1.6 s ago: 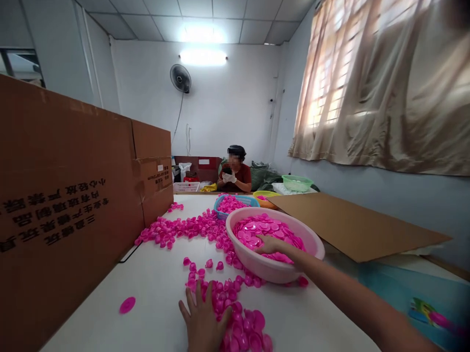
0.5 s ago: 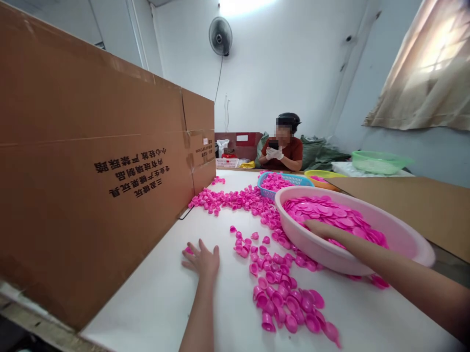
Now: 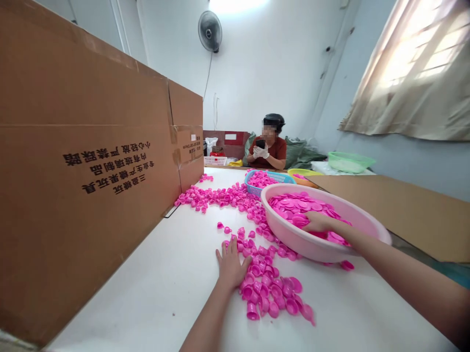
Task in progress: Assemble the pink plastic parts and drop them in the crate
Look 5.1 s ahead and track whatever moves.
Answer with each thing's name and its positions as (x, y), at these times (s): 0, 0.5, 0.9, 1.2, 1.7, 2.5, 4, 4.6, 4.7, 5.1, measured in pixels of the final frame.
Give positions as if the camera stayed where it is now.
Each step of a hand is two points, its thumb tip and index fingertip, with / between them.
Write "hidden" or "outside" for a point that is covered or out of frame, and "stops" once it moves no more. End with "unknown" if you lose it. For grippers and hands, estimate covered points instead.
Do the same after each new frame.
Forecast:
pink plastic disc: (181, 256) (185, 267) hidden hidden hidden hidden hidden hidden hidden hidden
handful of pink discs: hidden hidden (194, 285) (186, 301) (187, 298) stops
pink plastic disc: hidden hidden hidden hidden hidden (228, 271) (263, 293) (262, 294) (260, 296) (263, 292)
pink plastic cone cap: hidden hidden hidden hidden hidden (256, 267) (264, 298) (263, 301) stops
left hand: (248, 255)/(235, 238) (217, 249)/(196, 243) (179, 241)/(177, 246) (182, 244)/(176, 249) (206, 251)/(199, 244) (229, 271)/(232, 268) (263, 284)/(260, 289) (262, 279)/(259, 290) (262, 275)/(258, 287) (260, 273)/(257, 269)

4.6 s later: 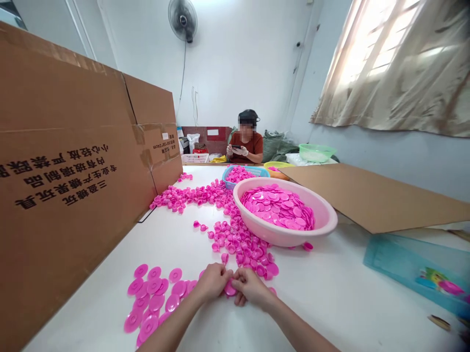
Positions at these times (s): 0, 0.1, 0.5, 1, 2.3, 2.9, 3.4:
pink plastic disc: hidden hidden (197, 267) (197, 267) (197, 267) (202, 266) (232, 281)
left hand: (231, 271)/(228, 281) (230, 267)/(227, 278) (228, 266)/(228, 262) (228, 264)/(229, 262) (142, 323)/(144, 305) (204, 267)/(206, 261) (230, 271)/(232, 272)
right hand: (228, 280)/(233, 282) (227, 280)/(232, 282) (227, 288)/(233, 283) (226, 286)/(232, 284) (230, 264)/(222, 254) (236, 275)/(231, 272) (234, 274)/(232, 274)

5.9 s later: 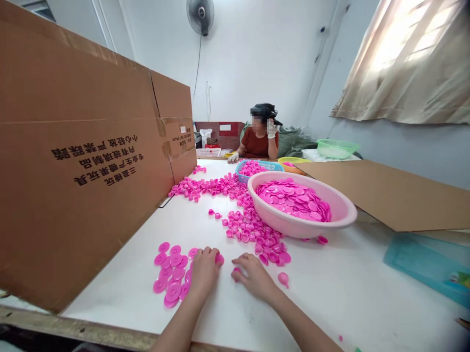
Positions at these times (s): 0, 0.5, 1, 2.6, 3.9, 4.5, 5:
pink plastic disc: (219, 259) (235, 268) (236, 270) hidden hidden hidden hidden
pink plastic disc: hidden hidden hidden (206, 270) (216, 261) (237, 263) (240, 268)
left hand: (220, 258)/(220, 258) (236, 266)/(233, 268) (233, 253)/(230, 254) (182, 284)/(182, 277) (215, 260)/(218, 263) (232, 257)/(233, 262) (234, 243)/(231, 242)
right hand: (238, 268)/(234, 263) (236, 267)/(234, 266) (236, 270)/(237, 274) (246, 246)/(240, 237) (231, 268)/(230, 256) (240, 261)/(239, 266) (239, 267)/(240, 267)

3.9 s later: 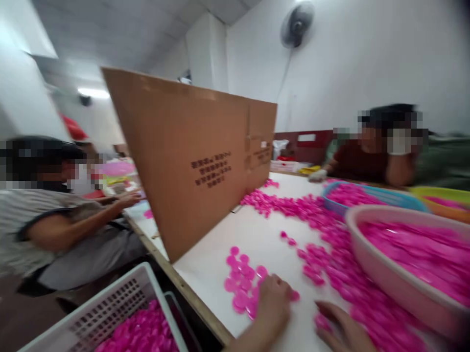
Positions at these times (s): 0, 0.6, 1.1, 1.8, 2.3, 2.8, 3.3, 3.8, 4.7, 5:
pink plastic disc: (293, 295) (324, 317) (328, 326) (326, 316) hidden hidden hidden hidden hidden hidden
pink plastic cone cap: (322, 322) (324, 324) (326, 334) (324, 328) hidden hidden hidden hidden hidden hidden
pink plastic disc: hidden hidden hidden hidden hidden hidden (328, 321) (330, 328) (332, 326) (204, 317)
pink plastic cone cap: hidden hidden hidden hidden hidden (331, 329) (330, 331) (331, 337) (333, 341) (204, 322)
left hand: (291, 293)/(293, 298) (315, 303)/(316, 311) (319, 288)/(313, 283) (319, 293)/(315, 296) (217, 293)/(215, 287) (272, 281)/(277, 275) (328, 311)/(328, 310) (330, 315)/(327, 320) (334, 310)/(333, 310) (212, 302)/(204, 297)
right hand: (312, 316)/(311, 300) (330, 317)/(327, 323) (325, 323)/(327, 324) (322, 317)/(318, 311) (317, 285)/(311, 277) (333, 332)/(322, 316) (333, 317)/(324, 309) (332, 324)/(328, 320) (331, 329)/(329, 329) (351, 291)/(336, 279)

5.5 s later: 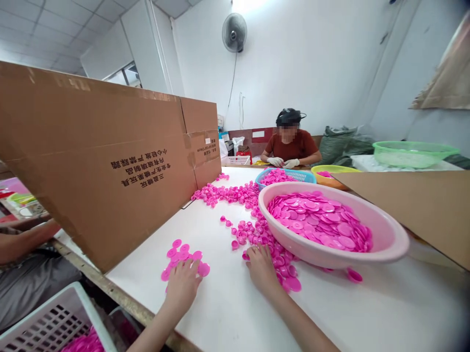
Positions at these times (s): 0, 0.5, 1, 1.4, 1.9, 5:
pink plastic disc: (203, 269) (221, 260) (227, 260) (227, 255) (247, 276) hidden
left hand: (198, 274)/(200, 261) (219, 263)/(218, 261) (225, 257)/(227, 261) (225, 253)/(229, 255) (245, 275)/(248, 276) (225, 262)/(224, 255)
right hand: (252, 261)/(244, 256) (255, 261)/(245, 249) (252, 266)/(241, 263) (246, 280)/(238, 277) (251, 266)/(249, 271) (250, 259)/(241, 260)

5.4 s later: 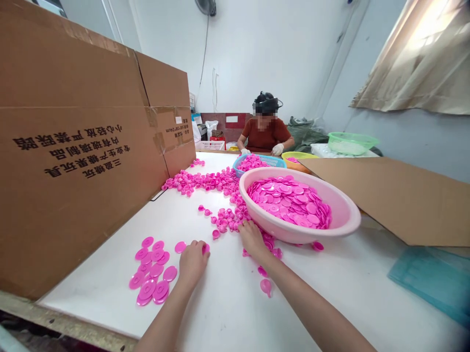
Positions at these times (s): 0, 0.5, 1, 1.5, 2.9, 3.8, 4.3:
pink plastic disc: (206, 248) (211, 243) (225, 261) (225, 263) hidden hidden hidden
pink plastic disc: (180, 247) (180, 247) (180, 247) (180, 247) (180, 247) (188, 248) (205, 258)
left hand: (206, 250)/(205, 248) (211, 240)/(212, 242) (226, 258)/(222, 260) (222, 243)/(219, 240) (149, 265)/(145, 264) (190, 249)/(186, 246) (205, 251)/(205, 251)
right hand: (247, 232)/(240, 232) (225, 267)/(217, 262) (229, 257)/(226, 257) (225, 260)/(228, 263) (250, 244)/(246, 243) (223, 275)/(216, 266) (229, 256)/(227, 255)

